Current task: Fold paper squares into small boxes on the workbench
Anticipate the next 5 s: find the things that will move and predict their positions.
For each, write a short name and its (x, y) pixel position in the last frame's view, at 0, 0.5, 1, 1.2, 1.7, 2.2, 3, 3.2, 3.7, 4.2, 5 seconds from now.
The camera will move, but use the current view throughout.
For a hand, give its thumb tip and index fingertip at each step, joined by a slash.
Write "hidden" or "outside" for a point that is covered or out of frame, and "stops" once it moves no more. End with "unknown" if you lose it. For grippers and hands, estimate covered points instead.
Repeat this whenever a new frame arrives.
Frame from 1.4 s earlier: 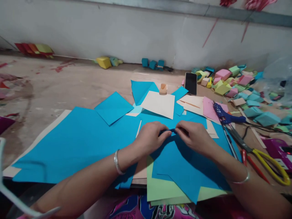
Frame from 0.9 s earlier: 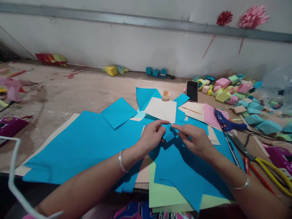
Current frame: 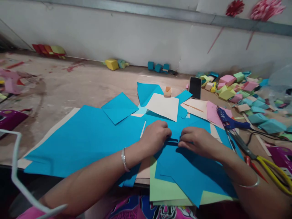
small folded blue paper: (174, 138) (173, 143) (173, 145) (173, 145) (171, 139) (171, 138) (170, 142) (172, 147) (173, 149) (175, 150) (171, 148)
left hand: (167, 134)/(168, 138) (168, 139)/(164, 142) (161, 143)/(161, 148) (159, 144)/(160, 149) (167, 138)/(164, 140) (168, 140)/(165, 137) (164, 134)/(167, 136) (170, 133)/(171, 135) (169, 142)/(171, 143) (172, 143)/(174, 147) (164, 146)/(163, 150)
right hand: (178, 144)/(182, 145) (177, 149)/(174, 140) (180, 148)/(180, 145) (180, 149)/(182, 146) (177, 141)/(179, 142) (170, 141)/(178, 140) (182, 141)/(179, 143) (180, 137)/(180, 144) (181, 139)/(178, 145) (182, 142)/(178, 146) (181, 156)/(176, 151)

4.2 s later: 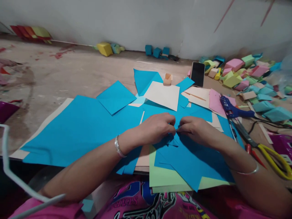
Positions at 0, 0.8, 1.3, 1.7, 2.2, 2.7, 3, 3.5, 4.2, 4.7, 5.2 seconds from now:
small folded blue paper: (174, 139) (170, 138) (172, 137) (172, 132) (173, 130) (170, 131) (170, 132) (168, 129) (168, 129) (167, 130) (170, 131)
left hand: (171, 132)/(173, 136) (163, 136)/(161, 140) (170, 141)/(163, 142) (168, 133)/(162, 135) (169, 132)/(161, 136) (168, 133)/(157, 137) (167, 134)/(158, 137) (166, 131)/(155, 134) (166, 131)/(162, 125) (165, 130)/(161, 123) (163, 129)/(162, 133)
right hand: (181, 131)/(178, 136) (180, 145)/(175, 140) (179, 140)/(179, 141) (175, 135)/(181, 138) (174, 133)/(181, 138) (173, 132)/(179, 136) (172, 132)/(179, 137) (172, 128)/(179, 134) (174, 128)/(173, 126) (173, 128)/(172, 126) (177, 131)/(175, 136)

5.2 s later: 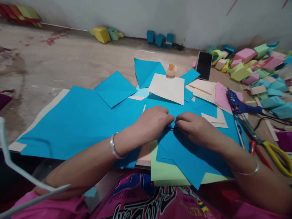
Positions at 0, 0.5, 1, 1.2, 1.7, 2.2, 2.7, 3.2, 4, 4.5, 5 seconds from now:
small folded blue paper: (172, 126) (174, 123) (183, 104) (175, 109) (173, 110) (181, 119) (183, 116) (182, 114) (179, 117) (175, 124) (174, 124)
left hand: (165, 124)/(164, 127) (170, 129)/(167, 125) (181, 114)/(179, 108) (184, 114)/(189, 112) (176, 113)/(179, 115) (180, 124)/(184, 122) (185, 121)/(183, 125) (183, 118)/(182, 123) (178, 117)/(177, 118) (174, 123)/(172, 124) unknown
right hand: (180, 126)/(178, 131) (182, 124)/(181, 128) (190, 116)/(190, 117) (181, 123)/(180, 122) (186, 118)/(180, 109) (184, 121)/(177, 116) (187, 116)/(187, 118) (186, 115)/(183, 114) (183, 117)/(182, 119) (179, 121)/(179, 124) (180, 120)/(180, 124)

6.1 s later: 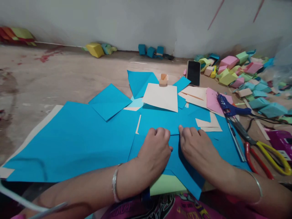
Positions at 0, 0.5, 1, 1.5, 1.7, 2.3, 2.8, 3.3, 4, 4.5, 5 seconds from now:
small folded blue paper: (174, 131) (175, 132) (172, 132) (174, 134) (171, 132) (170, 129) (170, 125) (171, 121) (170, 123) (170, 128) (177, 132)
left hand: (170, 147)/(164, 146) (170, 148)/(164, 146) (171, 151)/(162, 145) (173, 155)/(171, 136) (173, 155)/(165, 145) (158, 128)/(165, 125) (169, 126)/(172, 119) (170, 125)/(169, 119) (170, 118)/(170, 121) (174, 119)/(170, 126) (180, 128)/(169, 135)
right hand: (186, 141)/(179, 132) (188, 144)/(180, 135) (184, 138)/(177, 130) (183, 139)/(175, 128) (185, 138)/(176, 129) (181, 131)/(181, 135) (182, 125)/(181, 132) (176, 123)/(174, 122) (179, 121)/(177, 117) (174, 127)/(171, 121) (183, 119)/(181, 114)

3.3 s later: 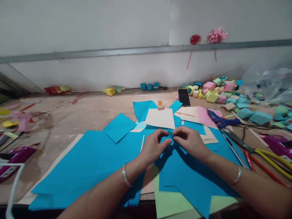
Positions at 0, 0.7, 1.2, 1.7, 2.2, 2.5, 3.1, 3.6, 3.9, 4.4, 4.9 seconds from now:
small folded blue paper: (170, 137) (169, 139) (169, 142) (175, 145) (168, 140) (169, 141) (164, 134) (170, 143) (169, 144) (167, 149) (168, 142)
left hand: (170, 140)/(168, 136) (168, 133)/(169, 136) (170, 133)/(169, 141) (176, 140)/(169, 149) (170, 133)/(168, 142) (171, 133)/(169, 142) (159, 127)/(168, 131) (170, 138)/(170, 143) (172, 143)/(172, 139) (173, 150)/(172, 143) (174, 150)/(168, 145)
right hand: (174, 138)/(173, 137) (176, 135)/(174, 133) (173, 141)/(169, 136) (178, 133)/(177, 129) (177, 141)/(171, 140) (174, 144)/(170, 145) (170, 154)/(169, 157) (174, 139)/(173, 132) (179, 138)/(169, 133) (177, 143)/(175, 145) (174, 141)/(176, 142)

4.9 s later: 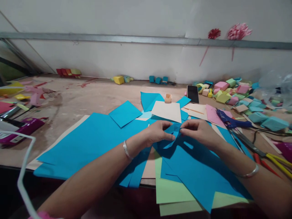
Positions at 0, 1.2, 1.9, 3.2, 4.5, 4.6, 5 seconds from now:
small folded blue paper: (174, 132) (174, 129) (178, 127) (173, 130) (178, 133) (177, 134) (178, 136)
left hand: (180, 140)/(174, 134) (180, 133)/(178, 133) (179, 133)/(176, 131) (173, 124)/(175, 130) (177, 136)/(176, 130) stops
right hand: (180, 131)/(181, 133) (182, 126)/(181, 120) (185, 125)/(184, 122) (182, 130)/(177, 127) (183, 127)/(177, 128) (180, 128)/(178, 129) (183, 132)/(179, 134)

